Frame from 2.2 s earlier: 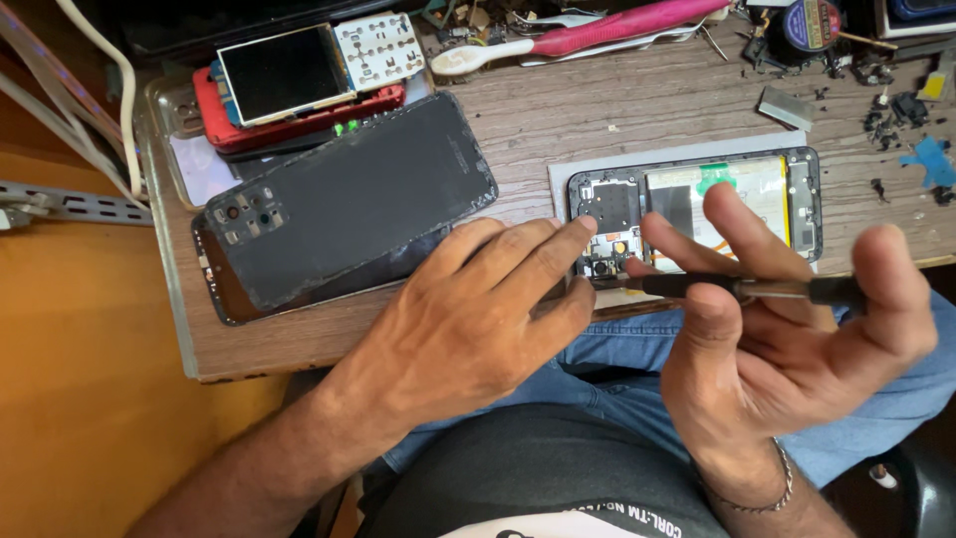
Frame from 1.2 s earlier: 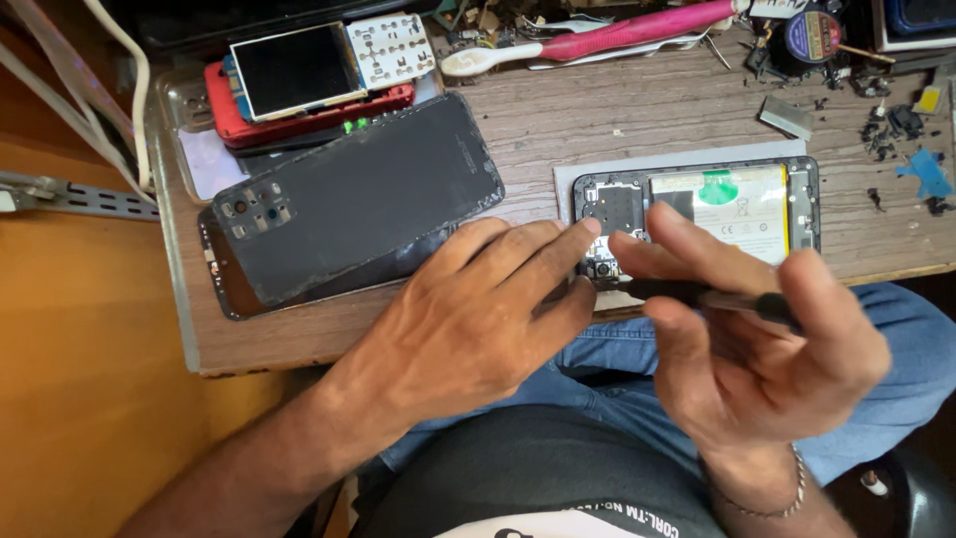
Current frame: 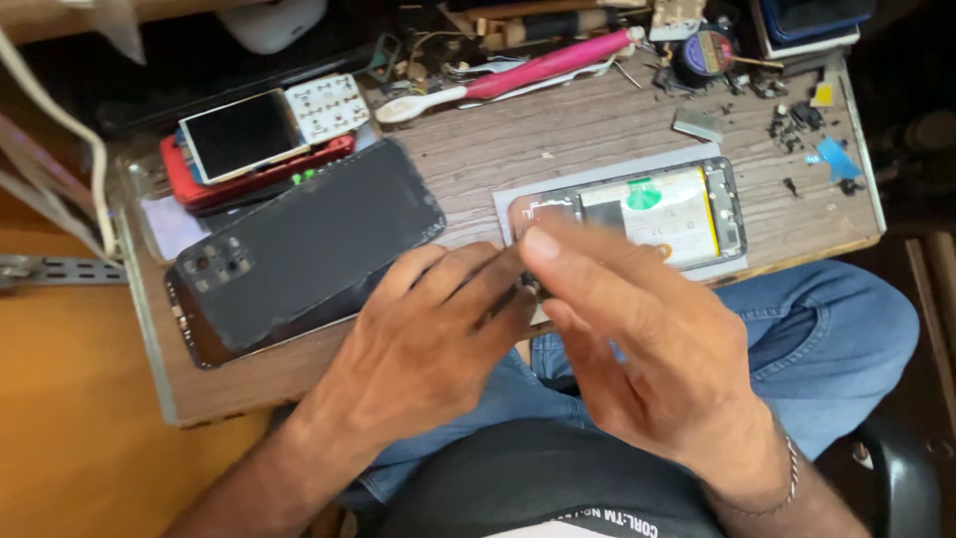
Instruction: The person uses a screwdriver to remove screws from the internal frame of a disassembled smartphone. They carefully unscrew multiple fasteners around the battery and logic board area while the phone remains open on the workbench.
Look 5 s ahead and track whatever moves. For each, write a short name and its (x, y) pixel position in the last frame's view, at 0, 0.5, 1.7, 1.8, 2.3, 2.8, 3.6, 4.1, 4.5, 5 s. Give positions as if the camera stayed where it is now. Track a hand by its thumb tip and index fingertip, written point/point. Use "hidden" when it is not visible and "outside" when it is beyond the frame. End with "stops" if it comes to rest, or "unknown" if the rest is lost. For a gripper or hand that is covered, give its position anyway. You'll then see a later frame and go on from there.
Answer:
black and silver precision screwdriver: (532, 279) (551, 262) hidden hidden hidden hidden (836, 130) (769, 125) (814, 117) (579, 202)
opened smartphone with exposed battery: (627, 224) (630, 223) (620, 220) (622, 219) (624, 223) (628, 217) (630, 241) (628, 242) (626, 250) (609, 248)
left hand: (507, 331)/(526, 295) (511, 331)/(530, 295) (508, 332)/(520, 291) (505, 328)/(523, 284) (504, 323)/(517, 289) (508, 329)/(514, 299) (503, 333)/(521, 295) (513, 337)/(525, 297) (505, 329)/(513, 281) (499, 318)/(510, 272)
right hand: (541, 304)/(556, 241) (547, 304)/(574, 218) (547, 312)/(538, 258) (542, 315)/(519, 268) (531, 333)/(520, 272) (553, 319)/(523, 285) (787, 143)/(805, 112) (750, 127)/(772, 122) (791, 135)/(790, 133) (570, 211)/(575, 188)

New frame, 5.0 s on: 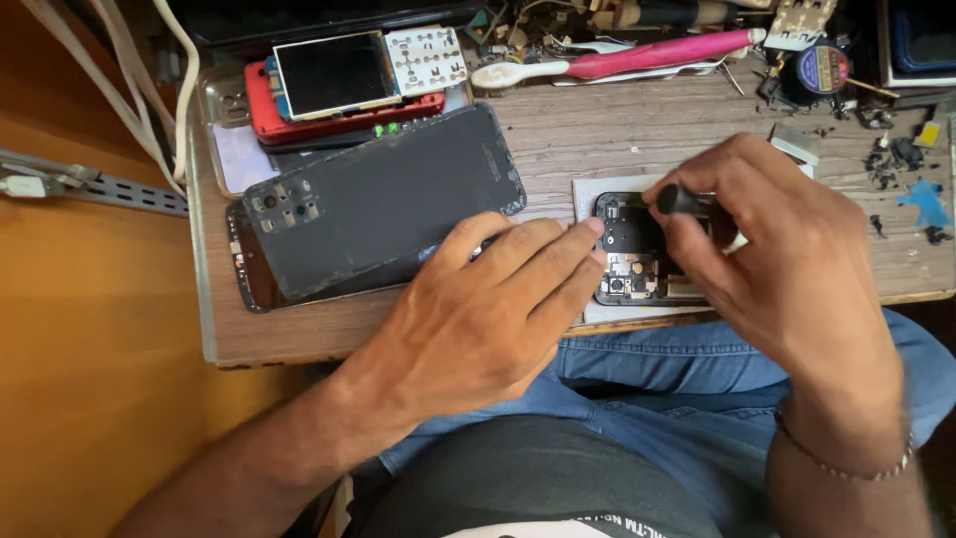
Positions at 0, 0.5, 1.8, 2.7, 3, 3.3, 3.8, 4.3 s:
black and silver precision screwdriver: (672, 200) (633, 202) (752, 170) (746, 174) (743, 184) (695, 191) (688, 171) (654, 178)
opened smartphone with exposed battery: (699, 251) (684, 250) (704, 269) (695, 264) (696, 265) (707, 266) (706, 262) (714, 264)
left hand: (567, 307)/(587, 262) (559, 308)/(586, 266) (575, 320)/(611, 248) (573, 325)/(611, 249) (575, 324)/(608, 253) (571, 330)/(607, 257) (593, 340)/(605, 255) (583, 331)/(611, 252)
right hand: (659, 209)/(672, 185) (638, 203)/(625, 184) (725, 168)/(852, 114) (714, 173)/(841, 108) (706, 181)/(838, 121) (674, 203)/(765, 100) (622, 188)/(721, 72) (614, 194)/(684, 88)

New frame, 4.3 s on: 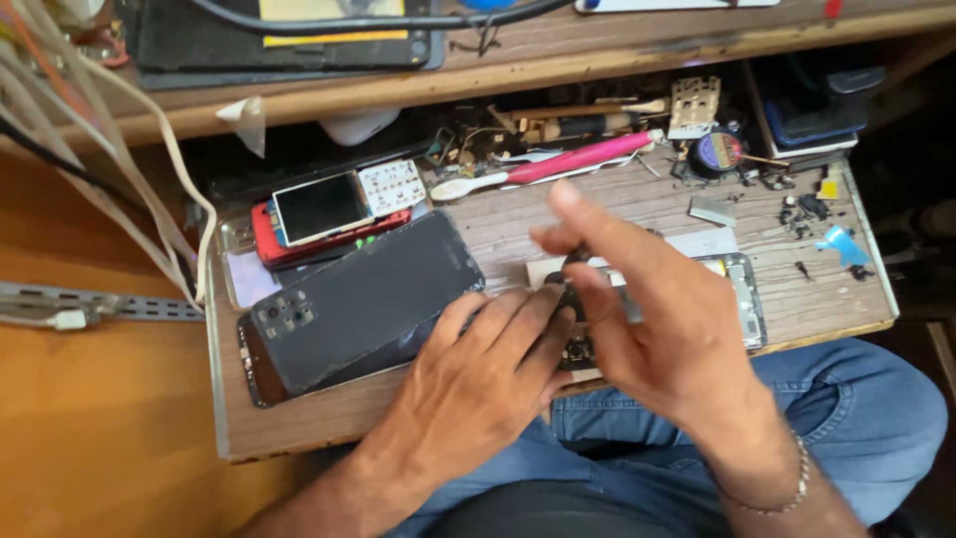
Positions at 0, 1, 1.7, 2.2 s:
black and silver precision screwdriver: (578, 253) (594, 245) (593, 242) (784, 207)
right hand: (556, 266)/(577, 190) (568, 264)/(582, 175) (583, 265)/(612, 189) (767, 208)/(769, 196)

